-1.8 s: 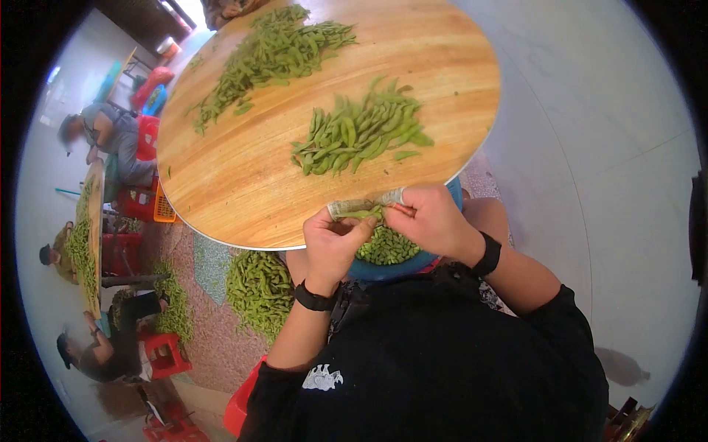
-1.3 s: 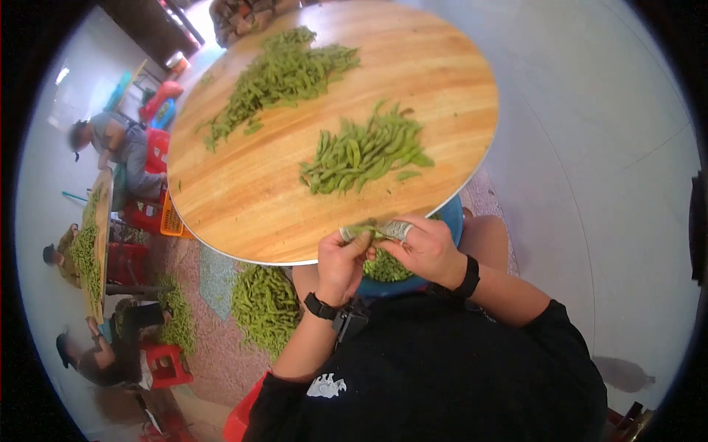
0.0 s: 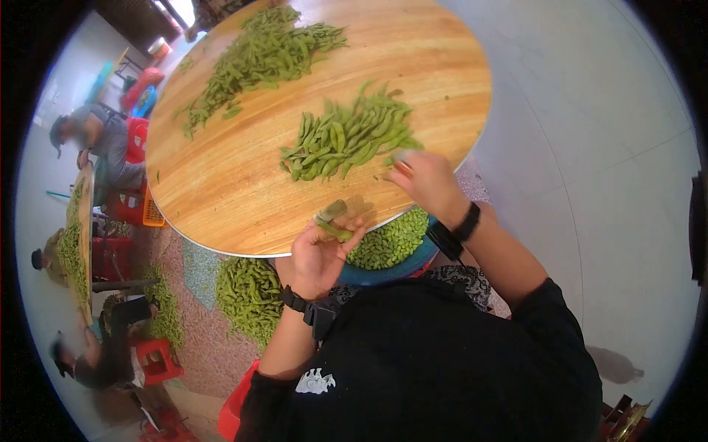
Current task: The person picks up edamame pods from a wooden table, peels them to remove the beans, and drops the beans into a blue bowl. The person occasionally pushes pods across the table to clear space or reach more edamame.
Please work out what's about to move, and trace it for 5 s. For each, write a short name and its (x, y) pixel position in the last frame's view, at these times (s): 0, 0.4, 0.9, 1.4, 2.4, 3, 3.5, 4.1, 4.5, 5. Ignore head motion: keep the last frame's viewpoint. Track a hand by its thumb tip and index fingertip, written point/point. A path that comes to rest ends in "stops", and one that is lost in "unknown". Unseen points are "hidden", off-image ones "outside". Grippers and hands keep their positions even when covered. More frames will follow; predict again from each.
small red-handled blade: (403, 166) (414, 167) (386, 208) (396, 237) (391, 224) (423, 136) (403, 209) (400, 219) (388, 216) (377, 216)
green edamame pod: (335, 230) (367, 237) (323, 225) (327, 237) (312, 237) hidden hidden hidden hidden hidden
short green edamame pod: (391, 161) (407, 146) (351, 209) (361, 231) (322, 237) hidden hidden hidden hidden hidden
green edamame pod: hidden hidden (392, 145) (392, 145) (392, 145) (388, 146) (366, 207) (372, 237) (350, 222) (349, 225)
left hand: (327, 219)/(342, 205) (365, 209)/(376, 210) (345, 208)/(350, 202) (354, 227)/(355, 218) (308, 235)/(312, 229) (308, 247)/(308, 232) (345, 208)/(350, 198) (361, 242)/(361, 226) (365, 225)/(362, 209) (335, 217)/(338, 210)
right hand: (390, 176)/(405, 170) (404, 171)/(411, 171) (380, 213)/(398, 213) (375, 223)/(384, 236) (382, 233)/(398, 223) (404, 147)/(416, 144) (394, 212)/(411, 213) (391, 238)/(409, 239) (386, 219)/(395, 217) (369, 225)/(382, 219)

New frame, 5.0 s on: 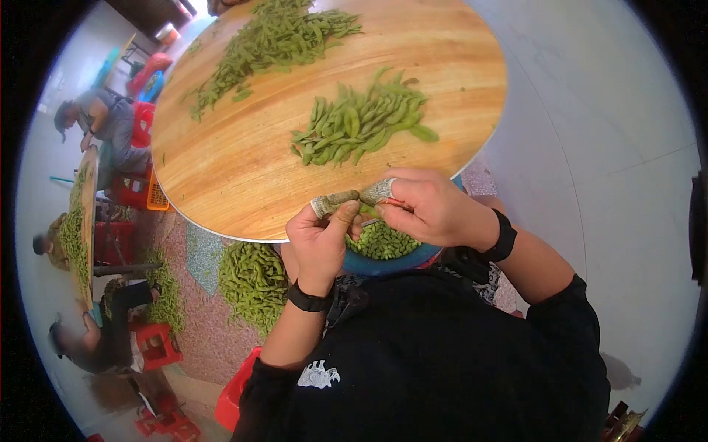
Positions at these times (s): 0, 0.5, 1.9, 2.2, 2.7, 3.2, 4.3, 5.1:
small red-handled blade: (394, 202) hidden (382, 211) (387, 199) (413, 220) (439, 145) (412, 215) (405, 221)
green edamame pod: (367, 210) (364, 213) (354, 200) (359, 207) (305, 236) hidden hidden hidden
plump green edamame pod: (424, 133) (424, 133) (424, 133) (424, 133) (424, 133) (413, 146) (379, 224) (369, 207)
left hand: (349, 202)/(353, 195) (356, 205)/(355, 203) (346, 202)/(347, 192) (359, 210)/(363, 200) (289, 238)/(292, 225) (272, 254)/(263, 232) (357, 213)/(361, 200) (381, 213)/(373, 203)
right hand: (386, 211)/(399, 206) (385, 217)/(396, 211) (376, 212)/(391, 207) (371, 209)/(392, 207) (404, 227)/(419, 216) (425, 151)/(435, 151) (399, 231)/(405, 237) (402, 219)/(421, 220)

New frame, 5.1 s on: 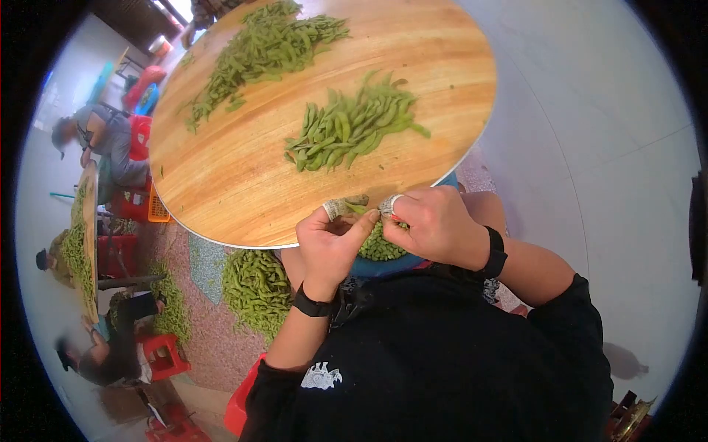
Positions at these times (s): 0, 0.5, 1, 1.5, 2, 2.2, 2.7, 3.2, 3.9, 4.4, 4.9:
small red-handled blade: (396, 221) (400, 205) (401, 195) (404, 195) (396, 221) (406, 218) (395, 224) (422, 219) (443, 143) (414, 202) (417, 208)
plump green edamame pod: (360, 209) (375, 220) (373, 204) (384, 214) (374, 212) (380, 227) (368, 232) (333, 232) hidden hidden hidden
slender green edamame pod: (420, 129) (420, 129) (420, 129) (420, 129) (420, 129) (420, 129) (420, 129) (420, 129) (423, 142) (377, 192) (382, 209)
left hand: (372, 215)/(364, 205) (371, 224)/(374, 211) (374, 212)/(380, 206) (379, 220)/(380, 221) (375, 219)/(376, 227) (379, 233)/(378, 236) (366, 246)/(350, 247) (324, 240)/(322, 237) (374, 198)/(375, 186) (358, 188)/(363, 180) (362, 207)/(363, 193)
right hand: (392, 219)/(411, 219) (393, 223)/(405, 230) (382, 203)/(400, 202) (384, 200)/(386, 207) (384, 230)/(384, 211) (390, 236)/(386, 215) (377, 242)/(388, 230) (413, 230)/(417, 217) (432, 150)/(446, 147) (403, 209)/(421, 211) (401, 218)/(414, 226)

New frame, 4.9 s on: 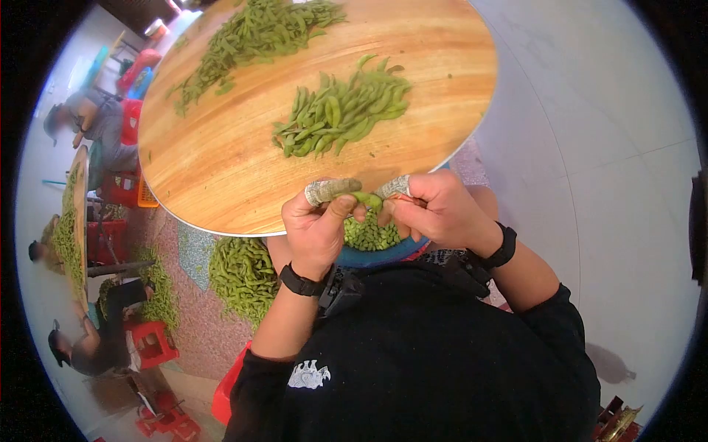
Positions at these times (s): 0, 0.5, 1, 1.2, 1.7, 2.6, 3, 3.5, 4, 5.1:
small red-handled blade: (407, 200) (397, 200) (394, 202) (387, 201) (402, 194) (386, 176) (393, 178) (386, 196) stops
slender green edamame pod: (368, 200) (357, 198) (361, 199) (366, 201) (341, 196) hidden hidden hidden hidden hidden
green edamame pod: hidden hidden hidden hidden hidden (339, 181) (348, 185) (348, 193) (349, 195) (357, 204)
left hand: (347, 197)/(349, 182) (372, 204)/(365, 188) (364, 205)/(368, 202) (366, 210)/(364, 212) (340, 199)/(346, 196) (317, 187)/(322, 162) (324, 181)/(334, 172) (326, 187)/(334, 180) (362, 203)/(355, 192) (358, 217)/(360, 217)
right hand: (389, 210)/(402, 219) (388, 200)/(411, 206) (380, 208)/(402, 209) (369, 212)/(399, 212) (393, 209)/(403, 198) (366, 170)/(358, 174) (374, 189)/(367, 193) (373, 196)/(384, 201) (377, 194)/(389, 194) (368, 219)/(358, 202)

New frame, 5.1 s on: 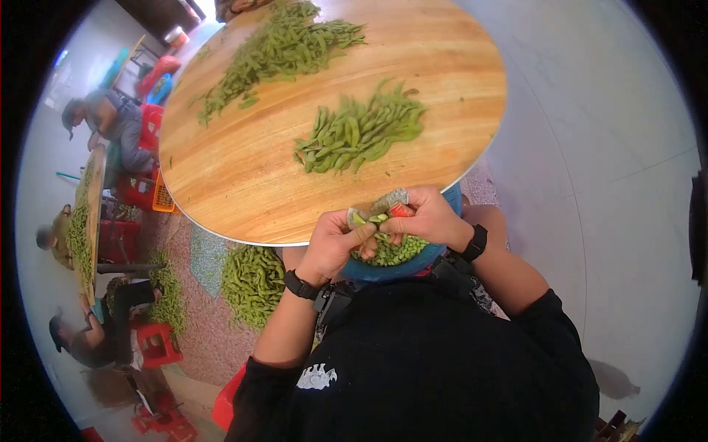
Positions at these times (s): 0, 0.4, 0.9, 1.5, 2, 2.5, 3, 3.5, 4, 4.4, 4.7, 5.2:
small red-handled blade: (399, 211) (382, 217) (384, 191) (385, 155) (398, 203) (408, 228) (397, 221) (380, 138) (403, 198) (408, 204) (407, 204) (411, 224)
green edamame pod: (374, 219) (350, 236) hidden hidden hidden hidden hidden hidden hidden hidden hidden hidden
green edamame pod: hidden hidden hidden (368, 189) (360, 187) (380, 219) (310, 249) hidden hidden hidden hidden hidden
green edamame pod: hidden hidden hidden hidden hidden hidden hidden hidden (367, 191) (372, 203) (368, 204) (375, 213)
left hand: (374, 230)/(376, 230) (367, 238)/(365, 229) (248, 267)/(225, 246) (358, 180)/(372, 179) (351, 182)/(358, 180) (361, 213)/(362, 205) (307, 246)/(306, 242) (320, 226)/(308, 201) (359, 189)/(360, 180) (366, 204)/(369, 195) (367, 202)/(369, 195) (369, 213)/(373, 213)
right hand: (384, 233)/(375, 217) (368, 234)/(366, 226) (374, 158)/(374, 146) (364, 164)/(366, 161) (388, 204)/(407, 213) (390, 209)/(390, 223) (389, 232)/(400, 228) (372, 148)/(375, 147) (390, 202)/(401, 204) (396, 209)/(409, 208) (387, 213)/(395, 225) (391, 204)/(396, 220)

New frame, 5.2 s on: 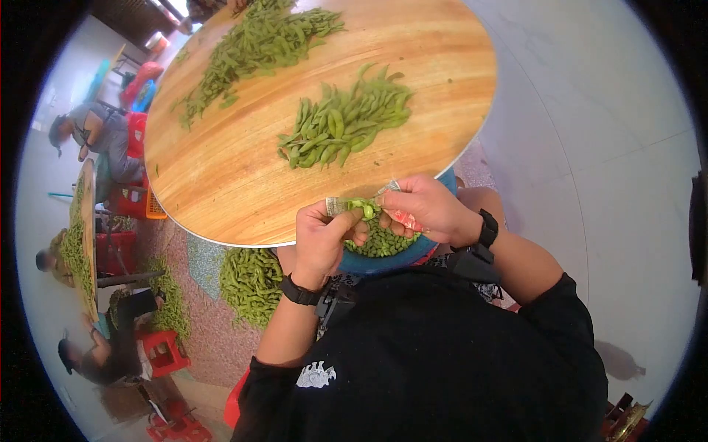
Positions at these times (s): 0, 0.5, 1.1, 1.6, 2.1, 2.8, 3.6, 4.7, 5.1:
small red-handled blade: (403, 218) (381, 206) (370, 193) (363, 153) (357, 122) (397, 173) (398, 202) (390, 207) hidden
green edamame pod: (364, 208) (357, 208) (348, 215) hidden hidden hidden hidden hidden hidden
green edamame pod: hidden hidden hidden hidden hidden (352, 186) (355, 207) (337, 216) hidden
left hand: (357, 209)/(362, 208) (362, 216)/(366, 219) (350, 220)/(350, 213) (238, 285)/(223, 267) (347, 206)/(344, 187) (344, 184)/(349, 184) (349, 203)/(350, 193) (343, 221)/(347, 216) (248, 264)/(231, 238)
right hand: (380, 198)/(386, 214) (374, 210)/(382, 204) (353, 205)/(359, 204) (365, 159)/(376, 152) (352, 136)/(364, 122) (377, 184)/(391, 183) (384, 219)/(389, 221) (378, 219)/(382, 201) (366, 150)/(367, 145)

